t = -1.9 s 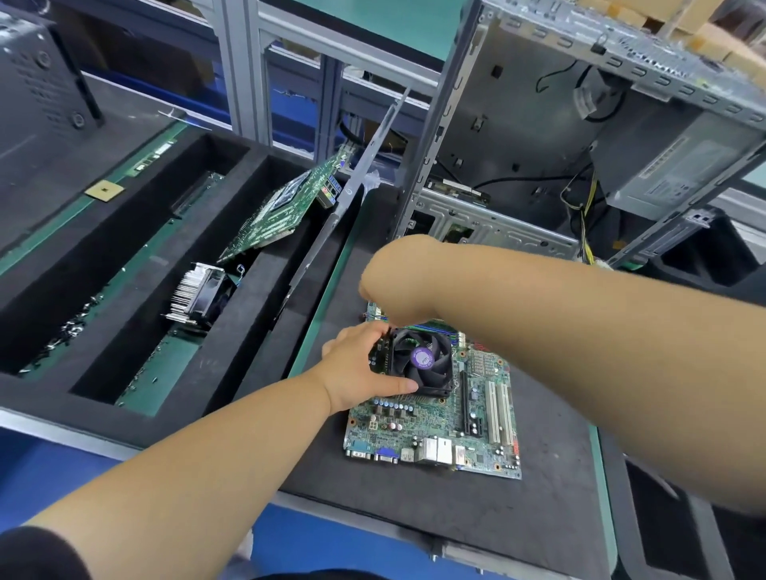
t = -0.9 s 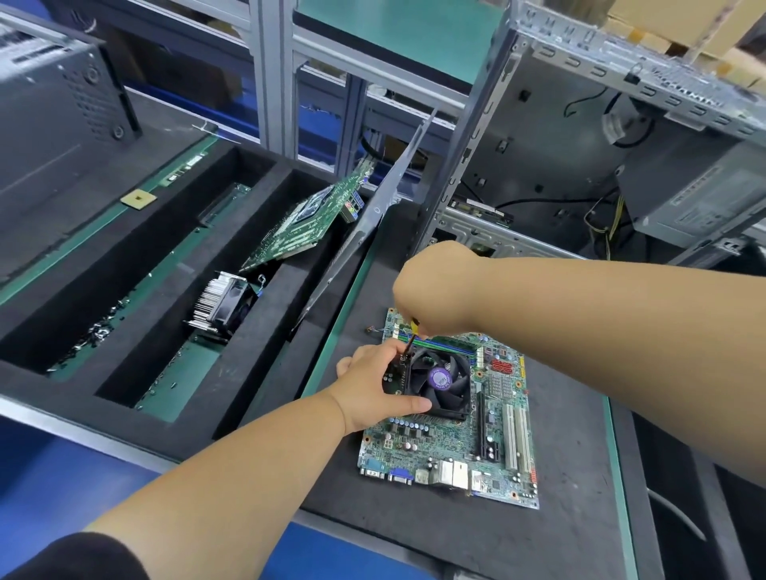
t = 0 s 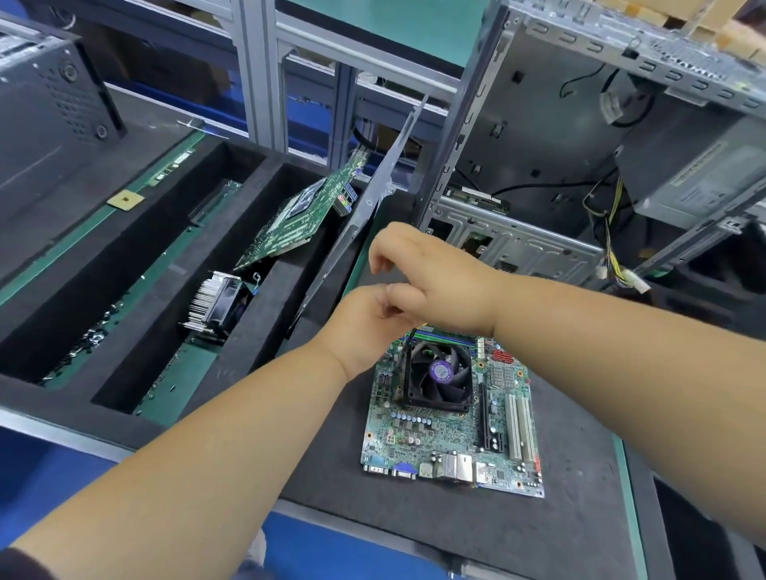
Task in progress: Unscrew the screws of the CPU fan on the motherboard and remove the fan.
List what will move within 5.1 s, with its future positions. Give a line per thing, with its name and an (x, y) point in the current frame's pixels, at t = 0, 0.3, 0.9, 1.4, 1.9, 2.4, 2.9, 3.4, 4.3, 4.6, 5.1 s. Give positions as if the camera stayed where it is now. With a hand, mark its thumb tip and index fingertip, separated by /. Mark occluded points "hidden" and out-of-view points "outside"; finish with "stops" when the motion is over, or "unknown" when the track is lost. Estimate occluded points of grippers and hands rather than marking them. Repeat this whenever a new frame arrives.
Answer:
black CPU fan with heatsink: (439, 374) (439, 374) (439, 374) (439, 374) (439, 374) (439, 374) (439, 374) (418, 369) (414, 373) (407, 376) (390, 369)
yellow and black screwdriver: (417, 304) (419, 297) (412, 289) (430, 287) (417, 290) (404, 298) (413, 310) (412, 312) (402, 322) (396, 306) (388, 319)
left hand: (413, 317)/(417, 319) (430, 316)/(416, 308) (413, 318)/(427, 307) (430, 319)/(441, 310) (410, 317)/(421, 302) (407, 323)/(396, 303) (423, 324)/(410, 313) (430, 400)/(427, 334) (428, 398)/(424, 335) (422, 395)/(417, 340) (424, 389)/(427, 353)
right hand: (386, 296)/(378, 273) (403, 280)/(429, 272) (401, 294)/(399, 285) (406, 290)/(409, 287) (399, 295)/(402, 284) (400, 303)/(391, 283) (417, 280)/(391, 273) (414, 276)/(411, 288) (411, 271)/(399, 290) (391, 259)/(383, 305) (401, 281)/(386, 332)

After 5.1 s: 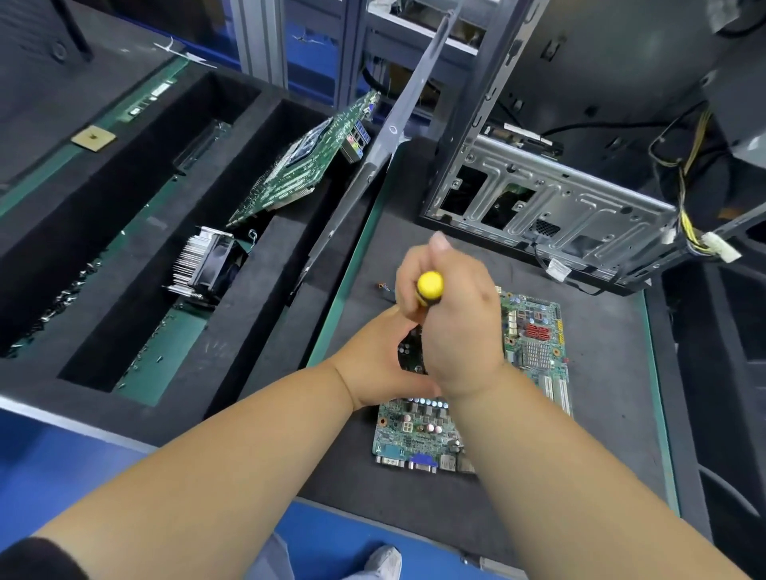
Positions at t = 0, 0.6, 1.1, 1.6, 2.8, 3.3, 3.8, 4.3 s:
black CPU fan with heatsink: (416, 354) (446, 359) (467, 364) (515, 337) (718, 367) outside outside outside
yellow and black screwdriver: (429, 293) (480, 275) (504, 288) (552, 328) hidden (599, 371) stops
left hand: (448, 370)/(454, 328) (460, 389)/(454, 308) (465, 401)/(465, 314) (497, 367)/(496, 292) (708, 399)/(696, 300) outside outside outside
right hand: (432, 239)/(412, 306) (494, 223)/(455, 278) (582, 208)/(481, 285) (505, 377)/(500, 300) (653, 412)/(670, 290) (758, 424)/outside outside outside

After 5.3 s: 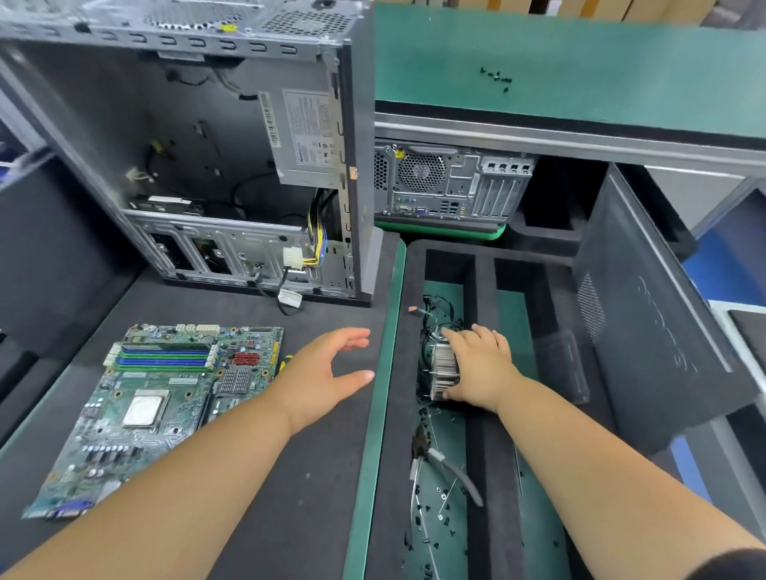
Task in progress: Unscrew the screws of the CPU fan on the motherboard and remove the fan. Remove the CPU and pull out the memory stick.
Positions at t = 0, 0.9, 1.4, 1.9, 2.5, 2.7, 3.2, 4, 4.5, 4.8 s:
black CPU fan with heatsink: (442, 367) (428, 373) stops
yellow and black screwdriver: (285, 364) (265, 403) (269, 396) stops
left hand: (368, 372)/(368, 332) (152, 379)/(159, 372) (90, 408)/(105, 392) (135, 421)/(151, 385) (134, 419)/(146, 391) (134, 415)/(146, 390) (135, 415)/(149, 387) (120, 419)/(132, 382) stops
right hand: (438, 393)/(443, 325) (241, 368)/(233, 354) (140, 416)/(155, 395) (153, 426)/(167, 387) (150, 412)/(171, 396) (158, 384)/(173, 397) (166, 359)/(165, 372) (120, 424)/(140, 398) stops

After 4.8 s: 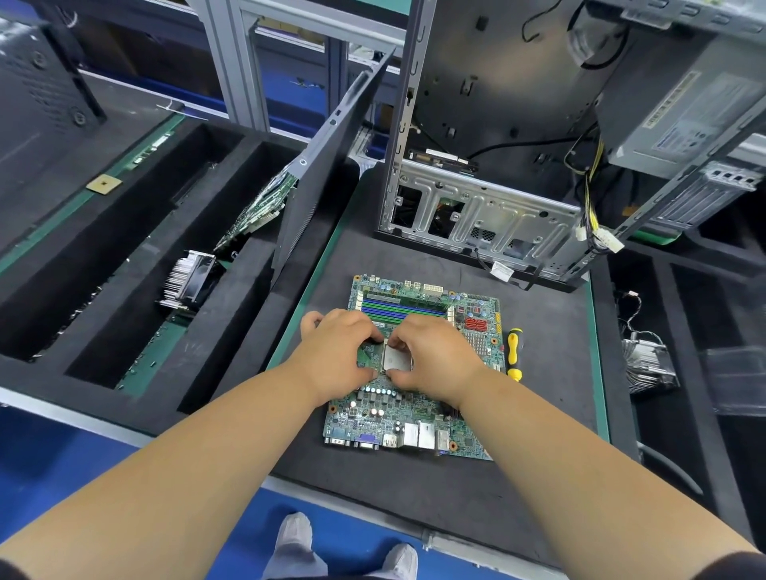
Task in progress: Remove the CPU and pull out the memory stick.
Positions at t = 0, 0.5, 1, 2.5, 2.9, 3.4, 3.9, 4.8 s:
square CPU chip: (397, 358) (397, 358) (394, 352) (606, 329) (599, 329) stops
left hand: (381, 370)/(383, 333) (382, 371)/(383, 335) (385, 368)/(385, 334) (559, 323)/(568, 320) (556, 320)/(565, 317) (515, 315)/(528, 314) (400, 319)/(410, 317) (372, 341)/(377, 342)
right hand: (388, 373)/(392, 346) (399, 369)/(398, 343) (404, 345)/(399, 348) (606, 341)/(604, 321) (599, 340)/(597, 318) (588, 319)/(582, 313) (437, 340)/(431, 332) (409, 374)/(418, 365)

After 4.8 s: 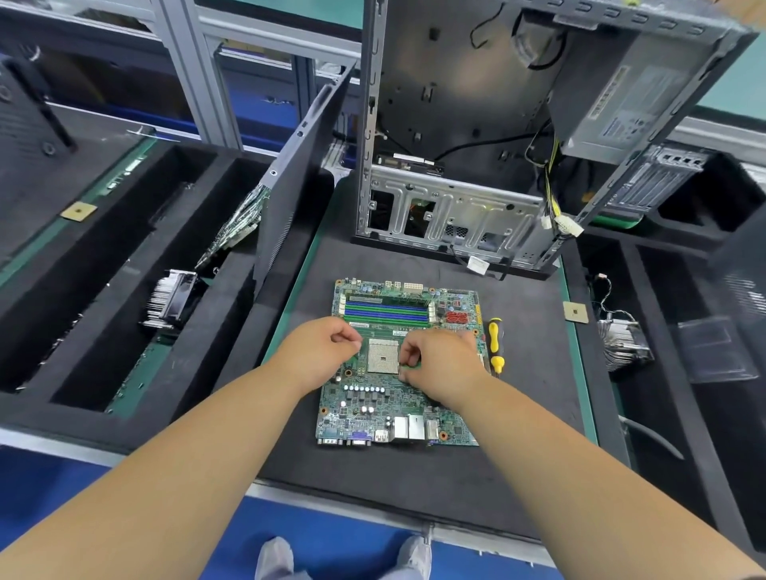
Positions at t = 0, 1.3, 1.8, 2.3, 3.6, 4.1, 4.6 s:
green memory stick: (387, 301) (387, 301) (387, 301) (386, 302) (578, 301) (586, 276) (562, 275)
left hand: (358, 341)/(362, 341) (335, 285)/(330, 304) (335, 287)/(324, 305) (335, 292)/(337, 304) (523, 262)/(526, 265) (523, 273)/(537, 272) (498, 267)/(511, 266)
right hand: (397, 370)/(404, 360) (447, 301)/(448, 322) (439, 301)/(441, 309) (439, 292)/(434, 297) (595, 297)/(593, 297) (602, 270)/(598, 270) (587, 276)/(582, 275)

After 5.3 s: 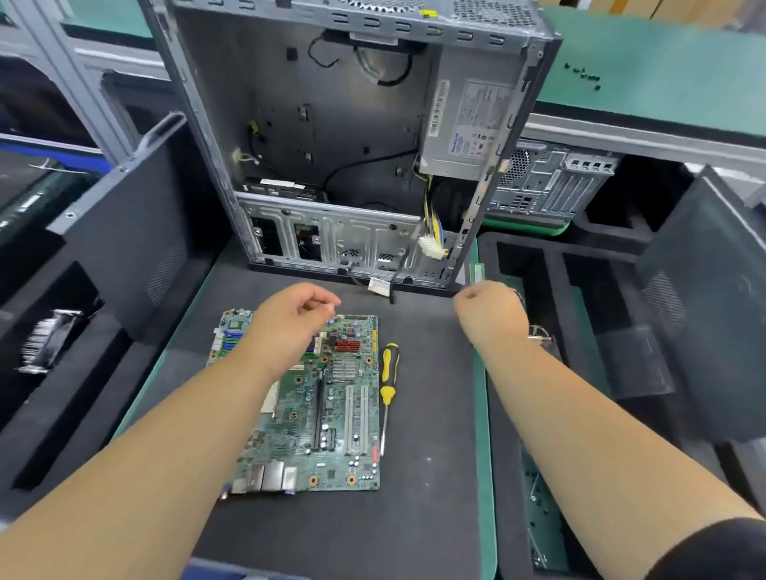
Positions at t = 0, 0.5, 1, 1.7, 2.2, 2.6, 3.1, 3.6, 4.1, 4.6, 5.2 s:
yellow and black screwdriver: (388, 391) hidden hidden (396, 391) (428, 383) (479, 352) (571, 404) (602, 471) (596, 485) stops
green motherboard: (299, 399) (299, 399) (299, 399) (300, 401) (301, 399) (298, 376) (383, 384) (461, 404) (503, 412) (566, 403) (644, 355)
left hand: (328, 305)/(341, 302) (228, 339)/(211, 325) (222, 339)/(218, 333) (224, 333)/(208, 341) (217, 339)/(223, 341) (222, 310)/(235, 302) (303, 312)/(305, 308) (391, 336)/(385, 333) (428, 342)/(420, 342) (463, 350)/(463, 351) (536, 297)/(524, 303)
right hand: (472, 303)/(465, 311) (318, 339)/(319, 343) (315, 343)/(322, 347) (393, 351)/(407, 355) (437, 357)/(442, 357) (503, 362)/(493, 366) (580, 437)/(574, 441) (622, 508)/(628, 510) (651, 452)/(626, 469) (747, 439)/(690, 417) outside

